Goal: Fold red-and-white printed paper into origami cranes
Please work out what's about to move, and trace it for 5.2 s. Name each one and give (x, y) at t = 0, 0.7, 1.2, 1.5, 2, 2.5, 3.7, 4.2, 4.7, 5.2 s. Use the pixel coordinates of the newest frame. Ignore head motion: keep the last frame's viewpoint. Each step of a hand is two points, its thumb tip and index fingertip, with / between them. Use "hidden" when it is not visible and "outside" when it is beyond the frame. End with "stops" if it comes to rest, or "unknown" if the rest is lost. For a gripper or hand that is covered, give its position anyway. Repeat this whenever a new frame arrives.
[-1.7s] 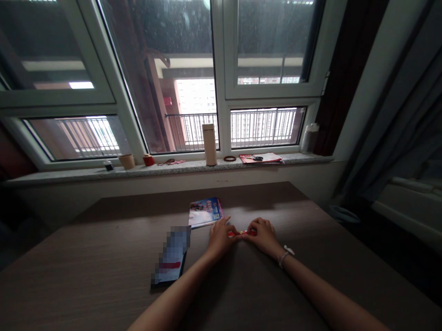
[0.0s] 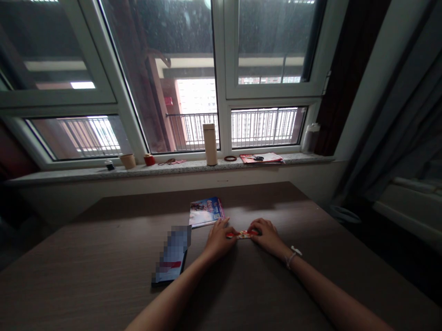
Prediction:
right hand: (251, 235)/(249, 233) (246, 235)/(249, 232) (251, 235)/(249, 231) (252, 235)/(248, 231) (248, 234)/(245, 228) (246, 234)/(244, 234) (245, 230)/(244, 232) stops

